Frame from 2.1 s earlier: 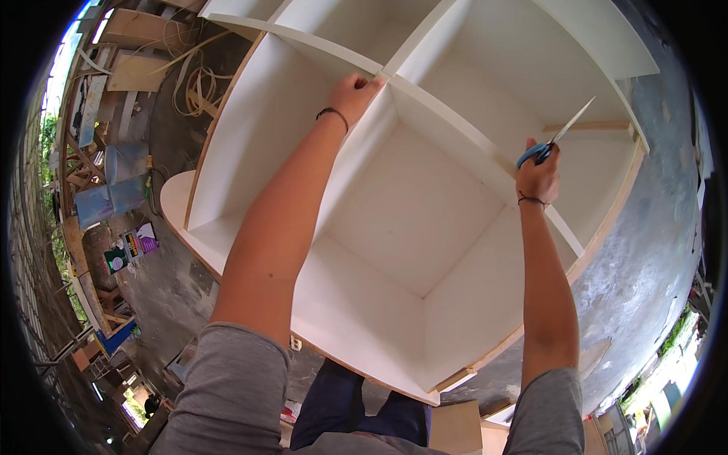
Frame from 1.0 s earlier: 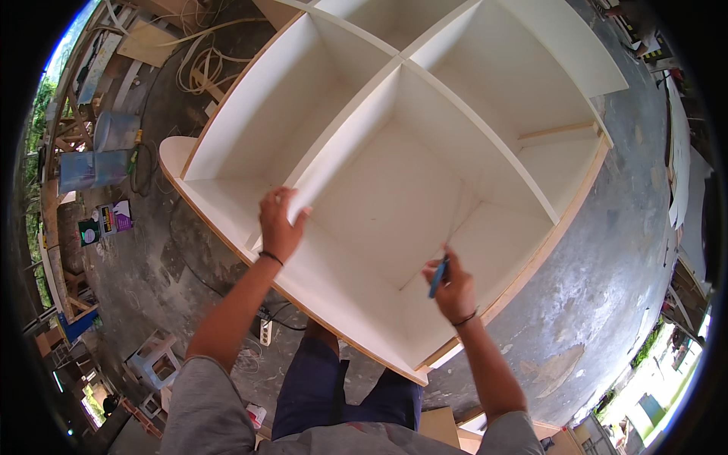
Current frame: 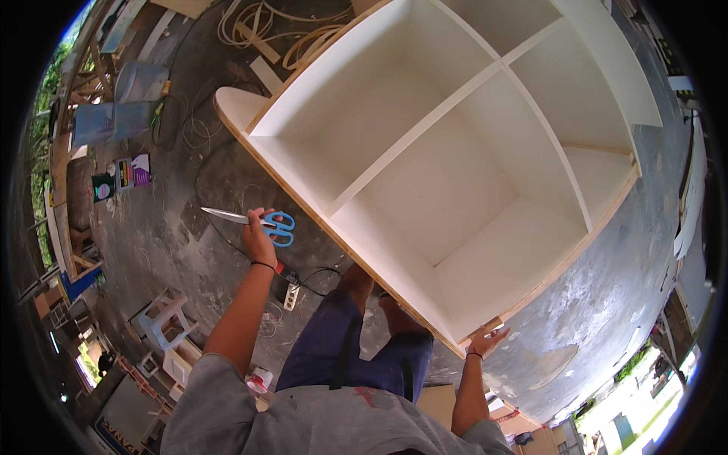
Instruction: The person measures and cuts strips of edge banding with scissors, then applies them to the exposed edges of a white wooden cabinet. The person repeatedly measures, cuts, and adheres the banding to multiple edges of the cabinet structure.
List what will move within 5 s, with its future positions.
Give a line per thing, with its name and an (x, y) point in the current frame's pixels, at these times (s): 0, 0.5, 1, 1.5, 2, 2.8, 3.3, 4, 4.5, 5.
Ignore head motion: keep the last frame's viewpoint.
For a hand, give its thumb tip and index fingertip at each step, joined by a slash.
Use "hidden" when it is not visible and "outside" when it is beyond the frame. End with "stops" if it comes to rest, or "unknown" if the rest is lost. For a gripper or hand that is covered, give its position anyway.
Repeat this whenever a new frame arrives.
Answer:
blue-handled scissors: (257, 223) (252, 279) (192, 177) (212, 93) (239, 98) (237, 104) (239, 104) (242, 97) (197, 139) (172, 243)
small white-faced wooden block: (493, 328) (504, 318) (337, 223) (341, 209) (388, 161) (491, 70) (499, 70) (393, 151) (352, 212) (339, 203)
left hand: (251, 210)/(266, 209) (243, 266)/(256, 263) (185, 168)/(195, 163) (212, 84)/(221, 79) (242, 90)/(248, 89) (239, 93)/(243, 92) (242, 94)/(246, 92) (244, 87)/(249, 85) (194, 133)/(205, 121) (169, 234)/(176, 233)
right hand: (483, 327)/(505, 325) (493, 312)/(505, 311) (331, 227)/(357, 222) (334, 215)/(360, 214) (380, 169)/(407, 170) (481, 78)/(507, 83) (488, 74)/(514, 79) (384, 160)/(414, 155) (345, 222)/(360, 215) (326, 207)/(360, 202)

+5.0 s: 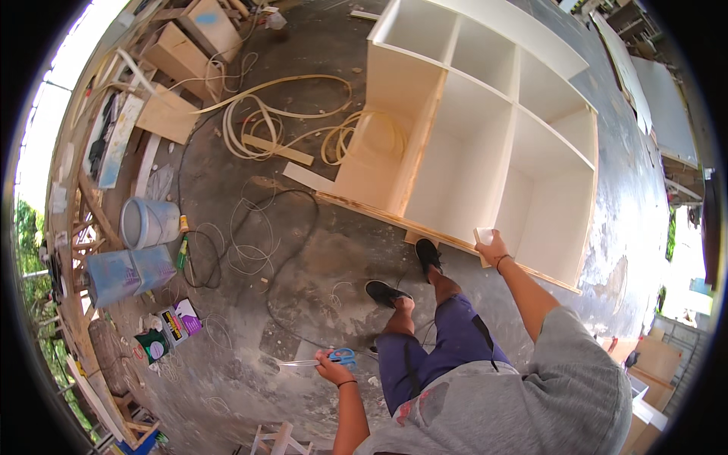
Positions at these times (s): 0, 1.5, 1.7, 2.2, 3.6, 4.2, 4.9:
blue-handled scissors: (323, 361) hidden hidden (335, 96) (107, 141) (31, 205) hidden
small white-faced wooden block: (483, 237) (443, 235) (441, 234) (443, 219) (495, 227) stops
long coiled strip of white edge banding: (362, 136) (368, 142) (366, 144) (375, 99) (278, 134) (214, 136) (174, 175)
left hand: (317, 354)/(321, 349) (394, 173)/(393, 171) (391, 173)/(390, 169) (351, 90)/(340, 89) (95, 111)/(108, 117) unknown
right hand: (473, 246)/(487, 232) (427, 234)/(453, 215) (427, 234)/(453, 214) (431, 229)/(453, 215) (479, 223)/(500, 241) (500, 229)/(517, 238) (277, 186)/(278, 152)

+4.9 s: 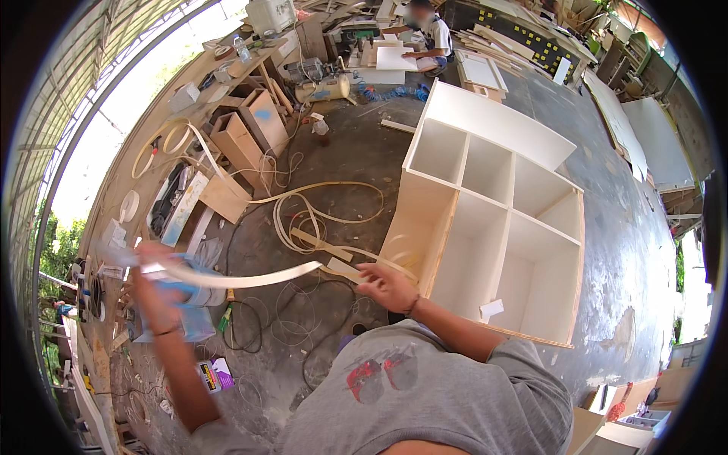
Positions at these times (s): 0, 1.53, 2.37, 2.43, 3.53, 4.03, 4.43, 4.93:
blue-handled scissors: (154, 273) (349, 276) (394, 292) (388, 291) (369, 324) (361, 333) (357, 331) (353, 332)
long coiled strip of white edge banding: (296, 273) (356, 255) (229, 284) (221, 286) (335, 284) (335, 295) (332, 296) (327, 299)
left hand: (147, 250)/(158, 253) (351, 263)/(359, 268) unknown
right hand: (364, 287)/(362, 269) (356, 312)/(359, 283) (383, 309)/(392, 287) (378, 310)/(387, 287) (356, 355)/(360, 328) (347, 358)/(355, 336) (340, 355)/(352, 335) (335, 358)/(347, 337)

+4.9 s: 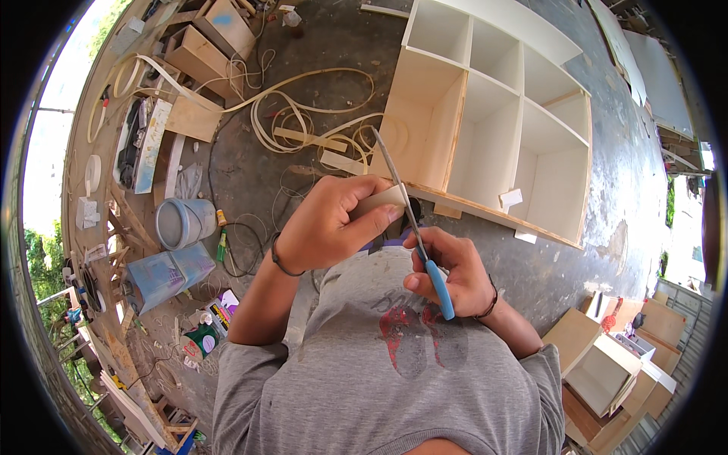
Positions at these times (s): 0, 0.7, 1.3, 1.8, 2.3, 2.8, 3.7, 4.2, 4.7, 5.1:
blue-handled scissors: (419, 241) (421, 244) (424, 248) (428, 257) (430, 258) (434, 259) (433, 242) (425, 248) stops
long coiled strip of white edge banding: (386, 199) (390, 204) (393, 211) (399, 221) (404, 224) (408, 226) (409, 216) (397, 206) stops
left hand: (390, 211)/(393, 212) (396, 217)/(397, 218) (398, 226)/(397, 227) (402, 238)/(399, 241) (406, 241)/(405, 241) (410, 243)/(409, 244) (412, 231)/(411, 228) (399, 220)/(400, 219) (403, 218)/(404, 219) (402, 220)/(404, 223)
right hand: (404, 283)/(408, 248) (406, 287)/(412, 251) (408, 293)/(414, 257) (410, 306)/(416, 261) (411, 307)/(419, 264) (412, 307)/(423, 265) (411, 277)/(423, 246) (412, 292)/(412, 251) (410, 290)/(415, 253) (410, 294)/(418, 256)

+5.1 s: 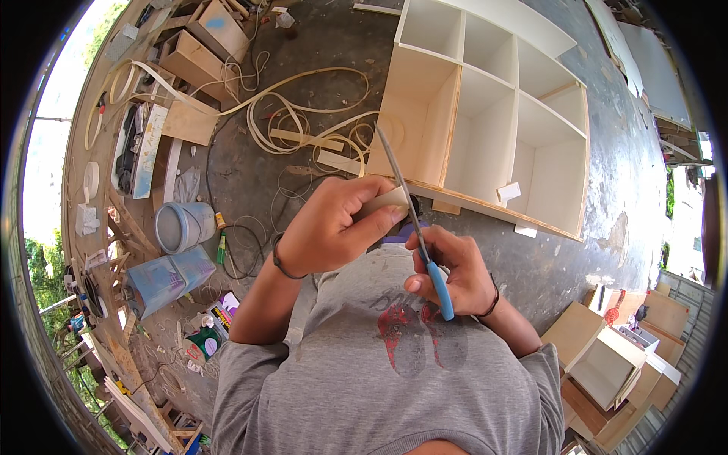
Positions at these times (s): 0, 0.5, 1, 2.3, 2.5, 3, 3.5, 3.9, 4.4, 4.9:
blue-handled scissors: (421, 241) (424, 245) (426, 246) (433, 248) (432, 243) (468, 214) (458, 204) (546, 152) (515, 181) (523, 196)
long coiled strip of white edge banding: (390, 200) (395, 205) (397, 210) (408, 222) (411, 219) (415, 194) (394, 184) (460, 187) (506, 119) (458, 118)
left hand: (393, 212)/(395, 216) (399, 219)/(398, 222) (400, 225)/(399, 228) (412, 235)/(412, 236) (416, 231)/(414, 233) (412, 210)/(426, 200) (452, 241)/(453, 226) (445, 231)/(438, 228) (509, 108)/(500, 100) (459, 110)/(456, 111)
right hand: (403, 288)/(411, 250) (408, 299)/(412, 249) (408, 296)/(417, 254) (410, 292)/(424, 255) (412, 285)/(424, 255) (444, 241)/(449, 215) (455, 238)/(454, 210) (544, 174)/(543, 155) (520, 197)/(519, 178) (524, 194)/(528, 192)

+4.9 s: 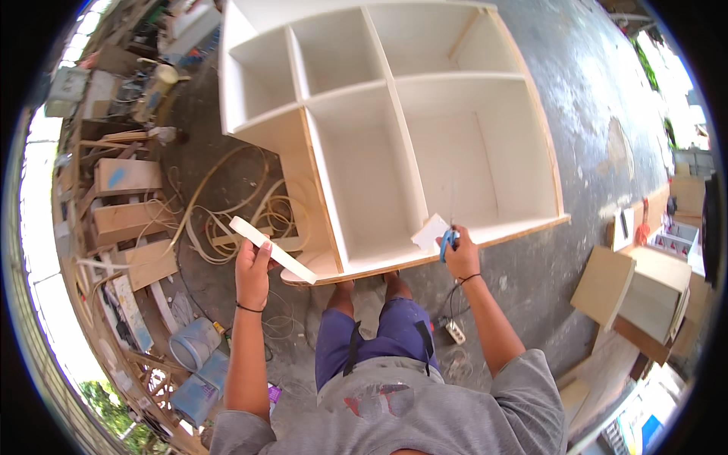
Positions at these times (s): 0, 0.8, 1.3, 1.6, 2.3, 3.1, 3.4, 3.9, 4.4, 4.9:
blue-handled scissors: (449, 233) (418, 91) (404, 98) (406, 103) (406, 103) hidden hidden hidden hidden hidden
long coiled strip of white edge banding: (273, 250) (290, 248) (279, 209) (318, 182) (331, 211) stops
left hand: (266, 242)/(270, 238) (301, 257)/(303, 255) (295, 225)/(299, 223) (327, 216)/(333, 217) (341, 261)/(340, 262) (341, 261)/(339, 262) (342, 262)/(339, 262) (342, 266)/(338, 265) (350, 268)/(340, 267) (343, 260)/(337, 259)
right hand: (441, 241)/(451, 229) (405, 98)/(418, 99) (394, 105)/(396, 106) (327, 201)/(324, 194) (329, 212)/(333, 207) stops

